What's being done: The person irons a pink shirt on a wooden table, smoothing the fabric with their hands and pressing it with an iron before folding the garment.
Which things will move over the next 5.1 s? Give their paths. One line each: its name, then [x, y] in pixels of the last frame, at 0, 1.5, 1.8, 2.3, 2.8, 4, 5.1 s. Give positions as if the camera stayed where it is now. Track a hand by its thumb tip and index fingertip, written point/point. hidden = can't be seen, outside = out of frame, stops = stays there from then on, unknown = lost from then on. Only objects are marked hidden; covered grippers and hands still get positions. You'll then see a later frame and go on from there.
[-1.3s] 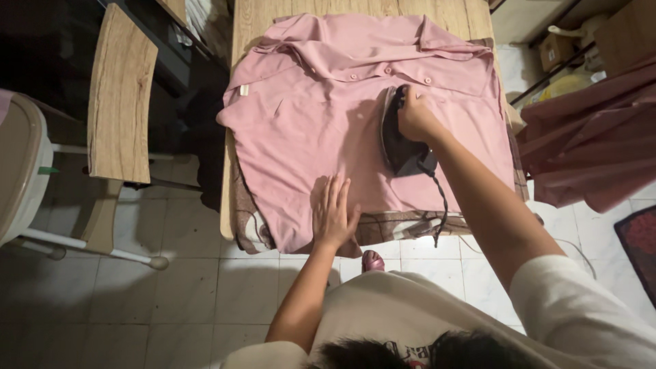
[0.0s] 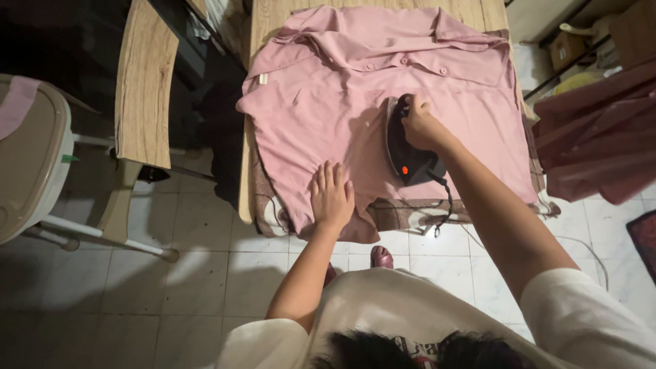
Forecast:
black clothes iron: [410, 145] [407, 188] [394, 160] [381, 121] [382, 120] [347, 154] [290, 140]
left hand: [350, 184]/[338, 164] [347, 178]/[334, 162] [342, 179]/[324, 160] [348, 179]/[325, 156] [352, 177]/[325, 154] [272, 193]/[257, 183] [263, 187]/[248, 174]
right hand: [405, 127]/[408, 126] [402, 171]/[405, 148] [387, 144]/[391, 144] [376, 105]/[381, 103] [378, 105]/[384, 104] [342, 153]/[322, 136] [277, 132]/[262, 109]

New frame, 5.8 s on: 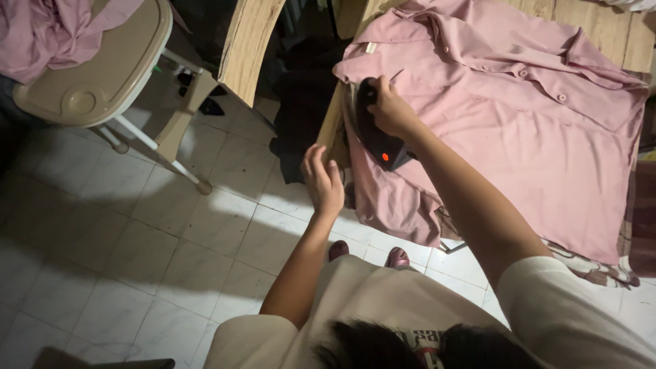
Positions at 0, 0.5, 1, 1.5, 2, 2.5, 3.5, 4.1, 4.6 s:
black clothes iron: [377, 127] [395, 145] [384, 129] [428, 168] [404, 130] [396, 121] [422, 146] [405, 106] [427, 137]
left hand: [333, 162]/[322, 146] [356, 162]/[340, 141] [362, 167]/[342, 143] [367, 166]/[362, 145] [365, 168]/[359, 147] [367, 168]/[358, 149] [374, 170]/[370, 147] stops
right hand: [370, 109]/[374, 81] [384, 130]/[384, 103] [377, 112]/[379, 86] [423, 153]/[426, 128] [397, 116]/[398, 88] [392, 106]/[393, 79] [419, 131]/[422, 105] [397, 89]/[401, 60] [426, 121]/[433, 92]

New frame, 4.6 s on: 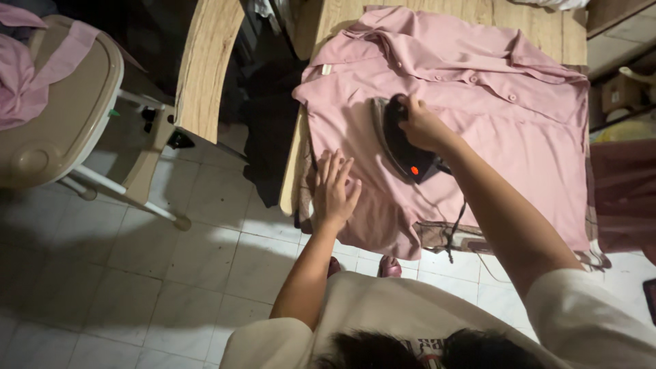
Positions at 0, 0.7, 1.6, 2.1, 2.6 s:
black clothes iron: [405, 141] [431, 167] [426, 134] [490, 167] [541, 211]
right hand: [402, 126]/[405, 98] [427, 150]/[431, 126] [419, 115]/[421, 88] [491, 148]/[500, 124] [549, 191]/[567, 168]

